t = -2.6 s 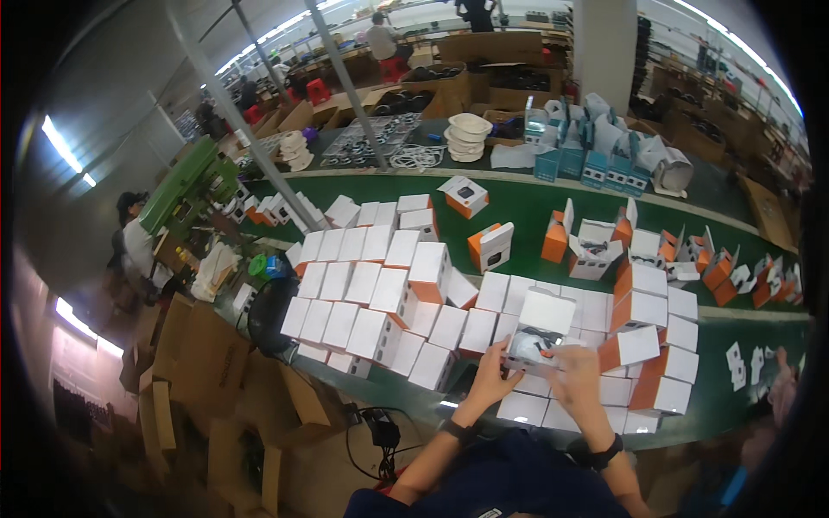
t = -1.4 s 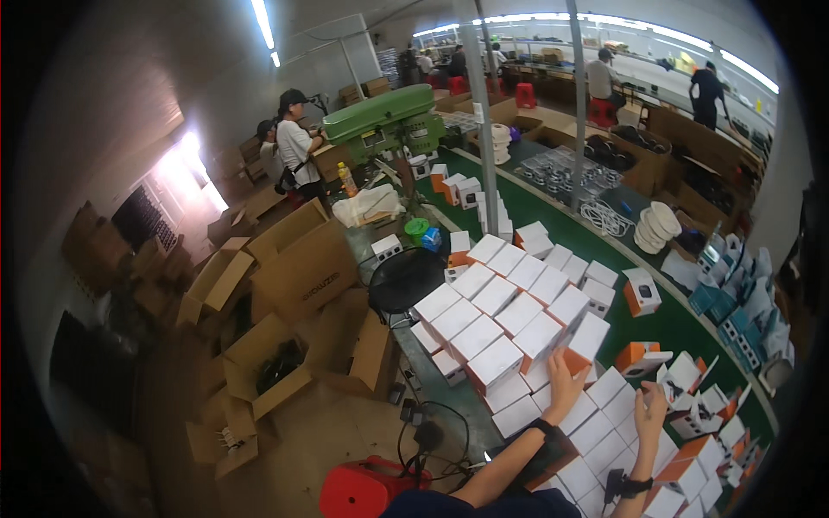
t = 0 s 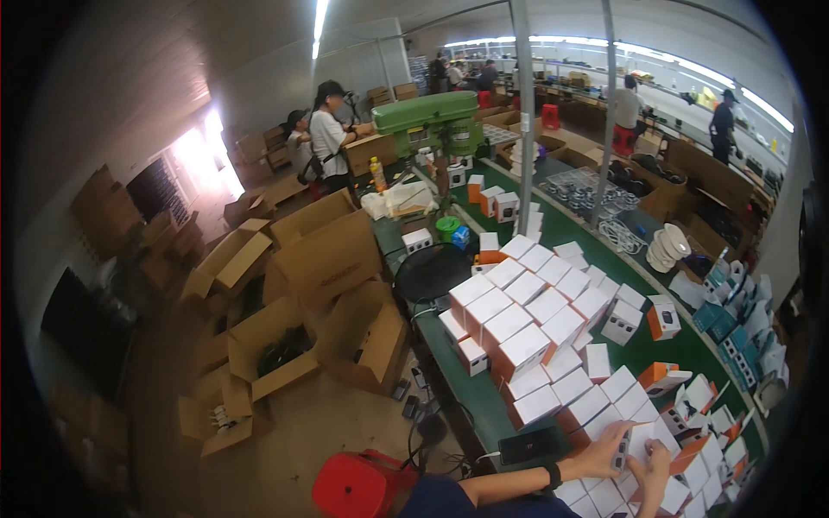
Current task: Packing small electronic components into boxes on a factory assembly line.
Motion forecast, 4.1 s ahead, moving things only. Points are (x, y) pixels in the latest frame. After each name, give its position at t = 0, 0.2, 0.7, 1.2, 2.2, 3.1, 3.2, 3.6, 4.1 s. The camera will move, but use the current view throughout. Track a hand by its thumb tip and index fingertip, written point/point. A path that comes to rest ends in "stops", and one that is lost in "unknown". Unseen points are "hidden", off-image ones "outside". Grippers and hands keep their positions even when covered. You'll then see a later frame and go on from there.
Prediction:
white and orange product box: (635, 444) (637, 446) (636, 435) (637, 436) (630, 429) (675, 379) stops
left hand: (619, 467)/(632, 419) (618, 472)/(638, 421) (614, 465)/(624, 411) (618, 434)/(622, 414) (609, 422)/(612, 410) (630, 364)/(634, 346) (624, 357)/(629, 337) (596, 236)/(604, 213) (742, 137)/(740, 126)
right hand: (630, 463)/(650, 444) (629, 463)/(646, 449) (660, 465)/(662, 455) (632, 451)/(652, 455) (634, 452)/(631, 452) (657, 454)/(670, 441) (656, 472)/(667, 458) (724, 460)/(736, 437) (751, 289)/(758, 273)

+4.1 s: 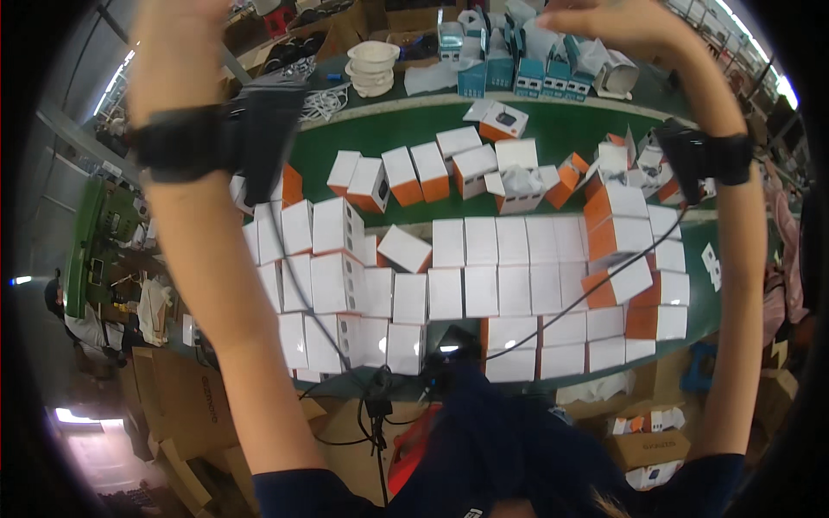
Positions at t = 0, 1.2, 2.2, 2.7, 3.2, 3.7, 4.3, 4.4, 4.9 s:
pair of white and orange boxes: (416, 174) (446, 148) (546, 229) (545, 219) (541, 226) (533, 222) (545, 221) (543, 221) (548, 239)
pair of white and orange boxes: (469, 159) (508, 110) (600, 236) (601, 235) (603, 238) (611, 225) (601, 214) stops
right hand: (543, 27)/(534, 1) (515, 139)/(493, 81) (592, 273)/(577, 195) (592, 271)/(577, 195) (591, 268)/(578, 192) (543, 282)/(552, 221) (570, 274)/(579, 227) (569, 274)/(574, 225) (570, 284)/(563, 211)

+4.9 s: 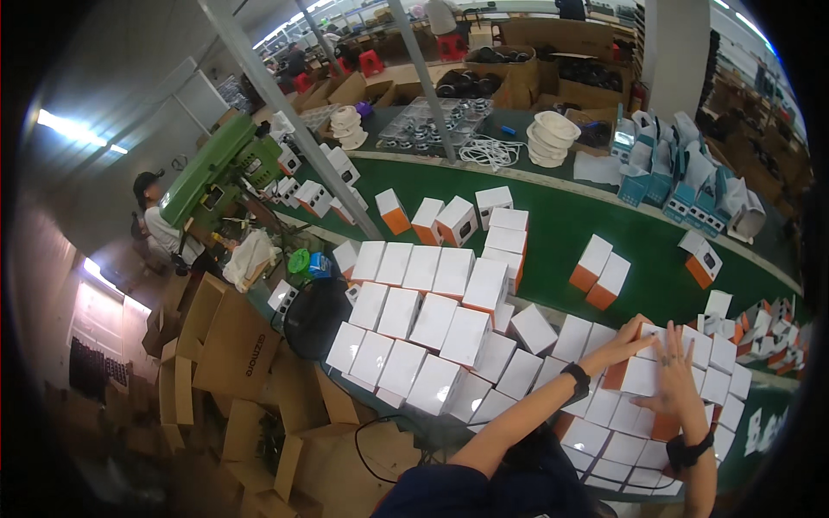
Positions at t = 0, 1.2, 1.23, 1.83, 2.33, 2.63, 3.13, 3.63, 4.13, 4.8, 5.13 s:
pair of white and orange boxes: (600, 272) (615, 281) (617, 281) (607, 347) (606, 346) (606, 346) (606, 346) (606, 346) (606, 346) (606, 346) (596, 342)
pair of white and orange boxes: (505, 255) (505, 255) (505, 255) (505, 255) (550, 269) (554, 272) (562, 278) (571, 284) (585, 273) (562, 330) (547, 325)
left hand: (653, 338)/(651, 324) (600, 306)/(625, 262) (596, 309)/(628, 266) (589, 384)/(643, 332) (543, 312)/(554, 255) (534, 304)/(557, 252) (545, 307)/(567, 255) (550, 318)/(594, 281) (565, 289)/(595, 252) (542, 363)/(599, 315) (530, 360)/(584, 310)
right hand: (642, 403)/(663, 339) (623, 406)/(645, 340) stops

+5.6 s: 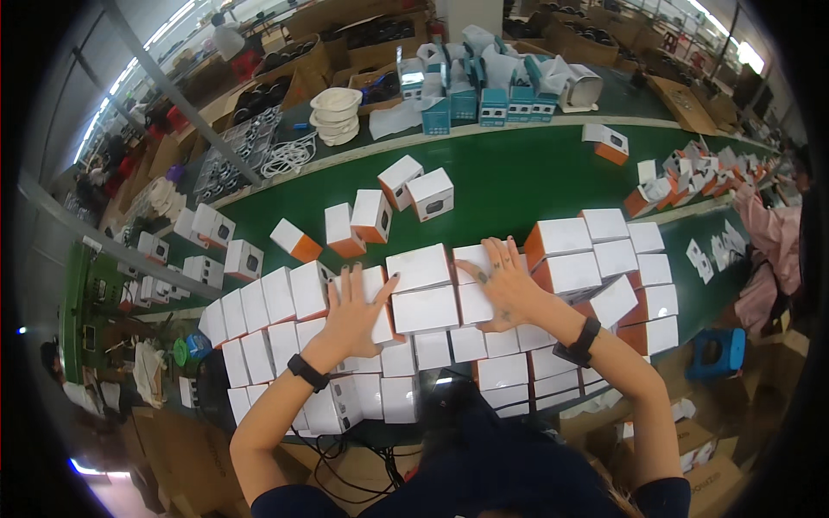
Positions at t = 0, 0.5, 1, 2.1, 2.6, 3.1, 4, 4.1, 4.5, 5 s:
white and orange product box: (431, 194) (431, 194) (450, 196) (534, 242) (543, 253) (539, 277) stops
white and orange product box: (402, 181) (402, 181) (402, 181) (402, 181) (402, 181) (402, 181) (489, 190) (489, 194) (487, 198) (478, 186)
white and orange product box: (372, 215) (372, 215) (372, 215) (372, 215) (372, 215) (372, 215) (372, 215) (372, 215) (434, 164) (435, 166)
white and orange product box: (343, 229) (343, 229) (364, 227) hidden (395, 218) (403, 218) (399, 220) (400, 218) (369, 215) (377, 217)
white and orange product box: (295, 241) (295, 241) (295, 241) (295, 241) (295, 241) (295, 241) (352, 188) (351, 187) (355, 210) (362, 210)
left hand: (382, 345)/(398, 277) (332, 294)/(350, 214) (396, 232)/(375, 203) unknown
right hand: (482, 323)/(462, 260) (531, 258)/(509, 203) (467, 202)/(456, 182) (530, 261)/(555, 214) (543, 261)/(561, 219) (503, 275)/(516, 236) (483, 189)/(487, 172) (481, 190)/(489, 175) (448, 190)/(477, 173) (464, 218)/(463, 180)

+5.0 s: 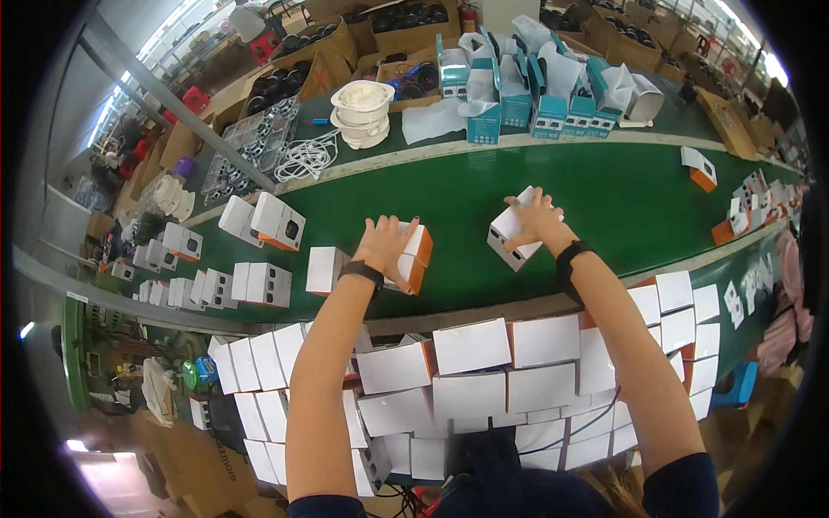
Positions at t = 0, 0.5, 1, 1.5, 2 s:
white and orange product box: (532, 215) (567, 192) hidden (652, 435) (673, 420)
white and orange product box: (514, 237) (588, 216) hidden (655, 501) (682, 500)
white and orange product box: (409, 243) (418, 241) (434, 212) (591, 397) (603, 468)
white and orange product box: (399, 272) (448, 277) (504, 309) hidden hidden
left hand: (403, 293)/(416, 220) (400, 294)/(431, 242) (414, 267)/(438, 204) (472, 465)/(596, 444) outside/(611, 485)
right hand: (512, 251)/(513, 202) (546, 191)/(570, 164) unknown

